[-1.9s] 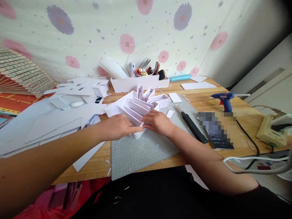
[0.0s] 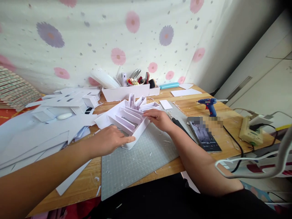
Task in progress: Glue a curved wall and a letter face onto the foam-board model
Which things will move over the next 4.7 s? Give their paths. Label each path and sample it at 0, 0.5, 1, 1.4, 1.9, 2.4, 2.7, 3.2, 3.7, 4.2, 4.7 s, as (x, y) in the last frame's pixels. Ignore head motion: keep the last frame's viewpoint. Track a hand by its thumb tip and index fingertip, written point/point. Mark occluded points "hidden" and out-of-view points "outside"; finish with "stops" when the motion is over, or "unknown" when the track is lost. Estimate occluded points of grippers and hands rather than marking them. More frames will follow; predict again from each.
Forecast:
left hand: (121, 138)/(134, 140) (121, 138)/(135, 139) (121, 138)/(135, 140) (123, 139)/(135, 140) (122, 142)/(135, 140) (122, 143)/(134, 139) (122, 143)/(134, 139) (124, 143)/(134, 142) (122, 140)/(131, 145) (122, 140)/(130, 146) (121, 138)/(131, 144)
right hand: (147, 117)/(141, 118) (152, 118)/(144, 119) (159, 111)/(152, 108) (153, 116)/(147, 113) (154, 116)/(149, 113) (155, 116)/(149, 113) (155, 116)/(148, 113) (153, 117)/(148, 113) stops

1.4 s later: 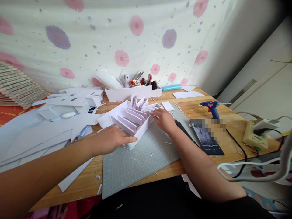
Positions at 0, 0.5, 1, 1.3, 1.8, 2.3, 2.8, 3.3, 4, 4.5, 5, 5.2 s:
left hand: (125, 138)/(136, 139) (124, 141)/(137, 139) (124, 142)/(136, 138) (124, 142)/(136, 139) (126, 142)/(136, 141) (124, 139)/(133, 145) (124, 139)/(132, 145) (123, 137)/(133, 143) (122, 138)/(131, 144) stops
right hand: (155, 116)/(150, 113) (157, 116)/(151, 113) (157, 116)/(151, 113) (157, 117)/(150, 114) (155, 118)/(151, 113) (155, 118)/(151, 114) (154, 118)/(150, 114) (155, 117)/(150, 113) (157, 117)/(150, 114) (157, 117)/(150, 114) (148, 125)/(151, 114) (148, 125)/(151, 114)

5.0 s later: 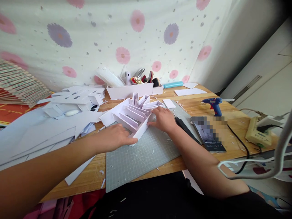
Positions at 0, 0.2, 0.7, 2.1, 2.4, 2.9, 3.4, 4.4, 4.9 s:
white foam-board letter model: (132, 116) (132, 116) (132, 116) (132, 116) (132, 116) (132, 116) (133, 117) (137, 122) (138, 120)
left hand: (124, 136)/(133, 142) (125, 137)/(133, 143) (126, 137)/(134, 143) (124, 135)/(136, 140) (123, 135)/(137, 139) (123, 137)/(136, 137) (123, 137)/(124, 138) (136, 142)/(136, 143) (106, 122)/(109, 118)
right hand: (148, 123)/(151, 112) (148, 123)/(151, 112) (142, 129)/(145, 113) (141, 126)/(142, 115) (154, 112)/(152, 112) (153, 115)/(151, 115) (151, 119)/(148, 115) (157, 110)/(157, 108) (167, 103)/(165, 104)

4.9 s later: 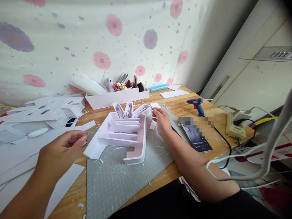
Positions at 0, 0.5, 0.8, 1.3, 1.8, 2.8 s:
left hand: (84, 141)/(88, 134) (94, 145)/(98, 133) (127, 160)/(131, 149) (127, 159)/(126, 161) (125, 160)/(127, 159) (96, 137)/(96, 134)
right hand: (154, 109)/(152, 110) (141, 119)/(141, 116) (134, 124)/(132, 123) (132, 126)/(130, 126) (133, 127)/(131, 129) (142, 121)/(148, 125)

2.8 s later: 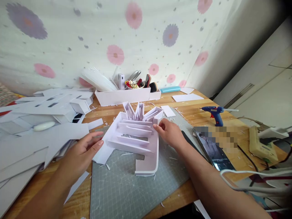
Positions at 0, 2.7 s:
white foam-board letter model: (134, 134) (120, 143)
left hand: (104, 139)/(104, 134) (90, 133)/(95, 132)
right hand: (154, 125)/(160, 130) (159, 107)/(153, 105)

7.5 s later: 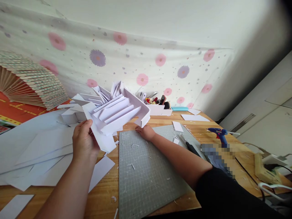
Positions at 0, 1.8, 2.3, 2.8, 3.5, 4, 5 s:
white foam-board letter model: (114, 113) hidden hidden hidden (152, 149) (155, 150) (150, 141)
bunch of small white foam scraps: hidden (176, 156) (181, 146) (186, 137) (146, 125) (170, 110) (176, 130)

